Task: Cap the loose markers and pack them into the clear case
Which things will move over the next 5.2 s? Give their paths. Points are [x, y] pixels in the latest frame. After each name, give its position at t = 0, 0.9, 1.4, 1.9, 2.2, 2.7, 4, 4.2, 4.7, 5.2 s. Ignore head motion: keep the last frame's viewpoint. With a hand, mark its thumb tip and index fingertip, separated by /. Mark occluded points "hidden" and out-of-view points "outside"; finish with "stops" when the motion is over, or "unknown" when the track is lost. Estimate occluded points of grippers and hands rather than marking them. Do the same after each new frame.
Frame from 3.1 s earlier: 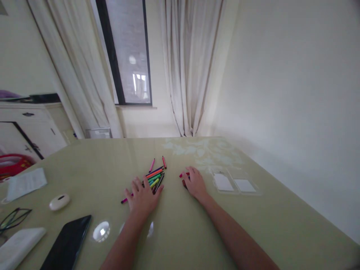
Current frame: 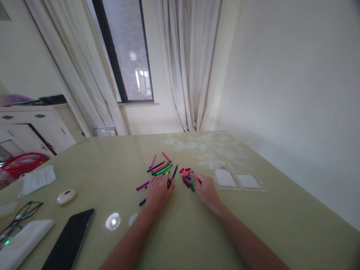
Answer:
black marker: [173, 176] [179, 175] [171, 171] [173, 172] [175, 174] [177, 176] [181, 183] [183, 195] [187, 205] [187, 205]
black marker cap: hidden hidden [191, 185] [195, 174] [194, 173] [192, 174] [193, 183] [196, 189] [201, 202] [201, 202]
brown marker: hidden hidden hidden hidden hidden hidden hidden [158, 193] [164, 184] [169, 180]
left hand: [172, 180]/[170, 184] [177, 179]/[176, 178] [168, 175]/[167, 171] [167, 176]/[167, 171] [170, 178]/[169, 173] [173, 179]/[172, 176] [175, 181]/[175, 178] [159, 171]/[158, 172] [161, 185]/[158, 190] [169, 182]/[168, 184]
right hand: [190, 173]/[194, 187] [193, 175]/[191, 176] [188, 186]/[188, 185] [193, 178]/[198, 176] [193, 176]/[195, 173] [193, 177]/[193, 173] [189, 186]/[188, 182] [191, 193]/[191, 190] [194, 196]/[193, 192] [184, 183]/[182, 179]

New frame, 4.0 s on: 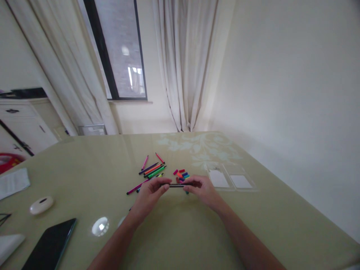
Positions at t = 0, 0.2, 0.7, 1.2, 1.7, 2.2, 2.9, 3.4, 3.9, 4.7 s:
black marker: [175, 185] [177, 198] [182, 209] stops
black marker cap: [188, 185] [191, 191] [196, 205] stops
brown marker: hidden [150, 196] [157, 186] [163, 182] [164, 177] [165, 180] [167, 182] [169, 182] [173, 184] [176, 203]
brown marker cap: hidden [178, 181] [178, 181] [178, 181] [178, 182] [184, 180] [186, 180] [185, 180] [188, 182] [190, 198]
left hand: [169, 183]/[169, 180] [151, 173]/[151, 174] [154, 188]/[150, 193] [163, 184]/[161, 186] [163, 180]/[165, 176] [162, 179]/[164, 176] [165, 182]/[165, 178] [168, 184]/[168, 179] [171, 186]/[172, 182] [148, 190]/[145, 192]
right hand: [183, 188]/[182, 184] [185, 196]/[185, 192] [188, 198]/[187, 194] [178, 184]/[176, 181] [179, 181]/[179, 181] [186, 180]/[185, 178] [185, 180]/[183, 178] [184, 182]/[183, 178] [184, 185]/[183, 182] [186, 201]/[187, 199]

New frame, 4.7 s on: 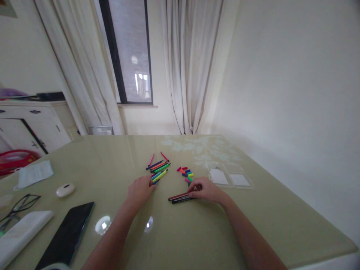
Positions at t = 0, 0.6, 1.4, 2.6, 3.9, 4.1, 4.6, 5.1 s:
dark blue marker: hidden [170, 178] [173, 175] [173, 173] [177, 178] [176, 178] [178, 192] [179, 189]
dark blue marker cap: hidden hidden hidden [193, 169] [190, 176] [189, 178] [190, 190] [190, 188]
left hand: [153, 185]/[151, 186] [171, 179]/[171, 179] [170, 178]/[171, 177] [171, 176]/[171, 173] [177, 181]/[176, 179] [167, 172]/[169, 173] [156, 177]/[156, 179] [157, 180]/[157, 181]
right hand: [188, 195]/[189, 193] [190, 173]/[186, 170] [193, 175]/[189, 174] [191, 172]/[191, 166] [187, 179]/[187, 175] [186, 180]/[188, 177] [190, 191]/[187, 190] [197, 179]/[195, 180]

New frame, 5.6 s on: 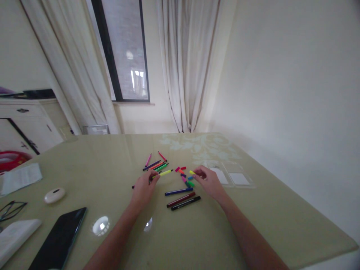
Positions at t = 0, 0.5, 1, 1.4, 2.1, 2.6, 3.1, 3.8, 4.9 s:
yellow marker: [164, 173] [171, 174] [175, 176] [177, 177] [174, 184] [175, 184] [179, 183] [175, 185] [179, 198]
yellow marker cap: [192, 173] [190, 172] [189, 175] [189, 177] [188, 183] [191, 182] [190, 184] [187, 186] [191, 193]
dark green marker cap: [188, 185] [188, 185] hidden hidden hidden hidden [187, 177] [194, 179] [192, 174]
bright green marker cap: [191, 184] [191, 184] [191, 184] [191, 184] hidden hidden hidden hidden [196, 178]
left hand: [159, 175]/[159, 176] [167, 176]/[166, 173] [170, 179]/[170, 175] [170, 180]/[171, 176] [175, 186]/[174, 182] [176, 187]/[174, 181] [174, 184]/[178, 183] [175, 184]/[176, 183] [164, 173]/[167, 176]
right hand: [192, 174]/[193, 175] [190, 175]/[190, 172] [189, 177]/[187, 174] [188, 178]/[188, 176] [188, 176]/[189, 188] [191, 177]/[187, 181] [190, 177]/[186, 183] [192, 180]/[189, 181] [193, 179]/[189, 174]

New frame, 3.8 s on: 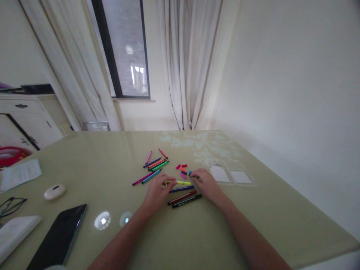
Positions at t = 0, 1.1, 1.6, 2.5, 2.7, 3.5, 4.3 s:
yellow marker: [176, 182] [180, 196] stops
yellow marker cap: [187, 184] [192, 191] stops
dark green marker: hidden hidden [155, 171] [154, 172] [154, 172] [154, 163] [172, 168]
dark green marker cap: [195, 176] [193, 172] [191, 171] [185, 174] [187, 174] [190, 168] [188, 169]
left hand: [176, 181]/[177, 181] [165, 171]/[168, 173] [146, 168]/[149, 166] [149, 169]/[150, 171] [149, 170]/[150, 172] [148, 164]/[148, 164] [163, 168]/[162, 167]
right hand: [192, 177]/[189, 178] [194, 177]/[189, 172] [192, 172]/[189, 169] [186, 176]/[185, 172] [187, 176]/[185, 172] [192, 169]/[190, 167] [190, 171]/[190, 168]

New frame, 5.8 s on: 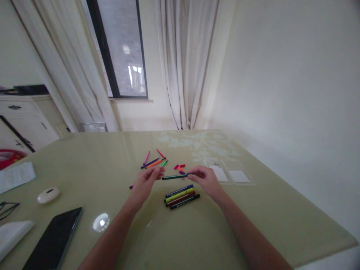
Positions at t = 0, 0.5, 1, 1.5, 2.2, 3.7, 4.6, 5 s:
dark green marker: [174, 177] [175, 190] stops
dark green marker cap: [186, 175] [187, 185] stops
light blue marker: [154, 178] [154, 178] [159, 179] [167, 176] [169, 177] [175, 196] stops
light blue marker cap: [190, 173] [190, 173] [191, 173] [186, 173] [186, 175] [188, 191] stops
magenta marker: [141, 182] [141, 182] [141, 182] [141, 182] [141, 182] [146, 178] [143, 167] [159, 166]
magenta marker cap: [176, 167] [176, 167] [176, 167] [176, 167] [176, 167] [176, 167] [176, 164] [184, 167]
left hand: [161, 169]/[163, 170] [149, 177]/[150, 180] [154, 182]/[155, 182] [166, 178]/[166, 177] [168, 180]/[168, 176] [145, 179]/[143, 181] [151, 165]/[151, 163] [158, 168]/[157, 164]
right hand: [188, 176]/[188, 174] [188, 184]/[183, 184] [192, 174]/[189, 173] [187, 173]/[186, 172] [185, 176]/[184, 173] [188, 184]/[187, 185] [177, 166]/[176, 167] [185, 169]/[184, 167]

